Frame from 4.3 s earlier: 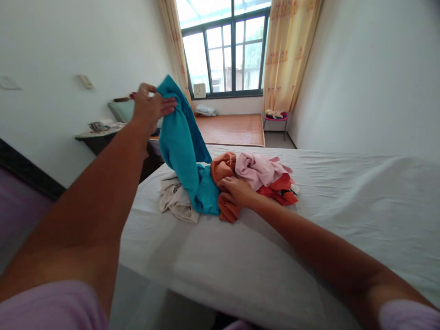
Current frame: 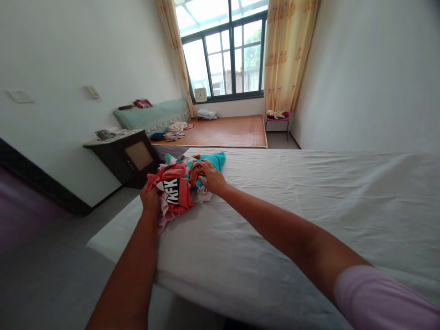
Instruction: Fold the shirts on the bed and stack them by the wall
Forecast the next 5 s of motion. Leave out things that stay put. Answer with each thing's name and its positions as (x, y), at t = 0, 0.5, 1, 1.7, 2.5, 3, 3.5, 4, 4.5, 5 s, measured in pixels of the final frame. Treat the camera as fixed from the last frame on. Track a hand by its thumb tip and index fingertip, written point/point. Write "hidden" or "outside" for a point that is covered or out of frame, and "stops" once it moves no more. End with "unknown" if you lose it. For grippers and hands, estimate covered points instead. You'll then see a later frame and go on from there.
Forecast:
orange cartoon T-shirt: (197, 173) (222, 140) (303, 181) (294, 185) (275, 208) (292, 209) (294, 189) (293, 189) (293, 196) (284, 199)
left hand: (165, 182)/(163, 177) (164, 185)/(162, 181) (172, 173)/(166, 163) (272, 196)/(270, 199) (258, 186)/(258, 179) (261, 179)/(259, 179) (260, 181)/(261, 174) (261, 187)/(259, 178) (240, 192)/(241, 196) (249, 178)/(249, 173)
right hand: (200, 178)/(197, 164) (247, 126)/(242, 127) (370, 178)/(372, 171) (356, 175)/(356, 186) (346, 181)/(342, 182) (366, 179)/(365, 180) (335, 195)/(325, 191) (339, 213)/(322, 207) (356, 228)/(345, 232) (338, 193)/(339, 189)

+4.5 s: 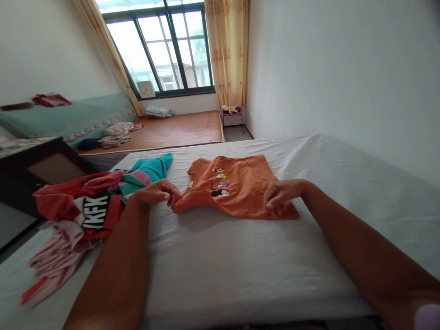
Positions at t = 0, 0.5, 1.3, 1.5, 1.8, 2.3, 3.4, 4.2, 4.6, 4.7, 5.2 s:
left hand: (169, 200)/(177, 202) (193, 179)/(194, 173) (196, 188)/(197, 179) (187, 188)/(192, 181) (196, 193)/(199, 191) (191, 201)/(193, 197) (196, 163)/(194, 162) (195, 162)/(199, 153) (195, 164)/(198, 161) (199, 166)/(198, 165) (190, 167)/(191, 163)
right hand: (270, 207)/(267, 211) (267, 177)/(269, 173) (266, 177)/(263, 176) (266, 177)/(263, 177) (261, 178)/(260, 178) (261, 213)/(250, 215) (253, 176)/(249, 170) stops

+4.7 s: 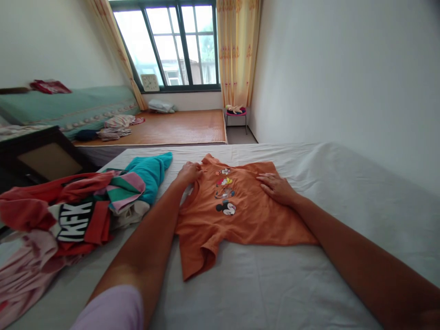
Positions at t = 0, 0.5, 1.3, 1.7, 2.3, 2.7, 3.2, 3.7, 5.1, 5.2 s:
left hand: (201, 170)/(200, 168) (192, 170)/(193, 165) (199, 169)/(201, 167) (196, 168)/(199, 157) (210, 175)/(209, 167) (225, 194)/(226, 184) (205, 205)/(209, 194) (202, 208)/(209, 204) (213, 232)/(221, 210) (210, 234)/(220, 213)
right hand: (262, 185)/(256, 179) (262, 185)/(256, 179) (261, 163)/(260, 160) (258, 157)/(257, 154) (258, 172)/(257, 165) (240, 193)/(237, 182) (277, 198)/(271, 187) (273, 205)/(263, 193) (259, 224)/(251, 204) (274, 217)/(266, 199)

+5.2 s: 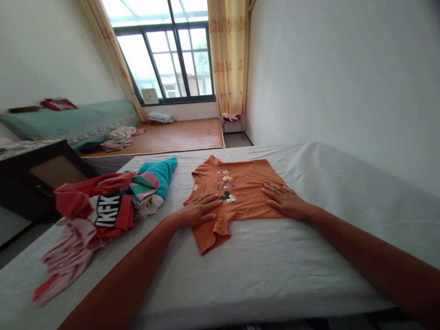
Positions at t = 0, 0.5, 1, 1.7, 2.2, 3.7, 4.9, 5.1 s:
orange cartoon T-shirt: (237, 192) (237, 192) (237, 191) (238, 192) (235, 178) (241, 186) stops
left hand: (215, 218)/(222, 203) (209, 216)/(217, 212) (194, 233)/(202, 228) (198, 227)/(201, 227) (198, 177)/(198, 179) (237, 214)/(237, 196) (213, 193)/(207, 180) (223, 195)/(221, 183)
right hand: (267, 203)/(260, 190) (269, 199)/(262, 190) (294, 216)/(284, 212) (292, 200)/(287, 202) (274, 171)/(275, 170) (241, 216)/(238, 197) (262, 190)/(263, 178) (236, 197)/(230, 186)

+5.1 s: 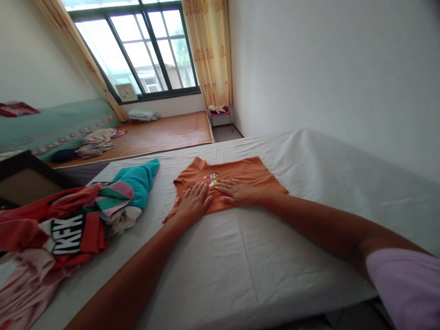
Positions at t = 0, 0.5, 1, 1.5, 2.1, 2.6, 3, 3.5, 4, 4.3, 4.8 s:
orange cartoon T-shirt: (225, 185) (225, 185) (228, 186) (227, 186) (226, 190) (230, 191) (229, 190) (229, 191) stops
left hand: (209, 196)/(206, 184) (205, 194)/(205, 189) (196, 163)/(196, 163) (191, 173)/(194, 154) (191, 206)/(196, 203) (197, 188)/(199, 180) (197, 188)/(198, 180) (197, 188)/(198, 180) (205, 196)/(211, 189) (203, 196)/(209, 191) (203, 191)/(205, 182)
right hand: (223, 197)/(217, 185) (250, 163)/(250, 157) (254, 161)/(255, 158) (260, 165)/(254, 157) (267, 165)/(266, 168) (259, 166)/(259, 167) (259, 164)/(266, 169) (265, 163)/(273, 168) (234, 183)/(230, 181) (250, 177)/(244, 180) (222, 187)/(219, 177)

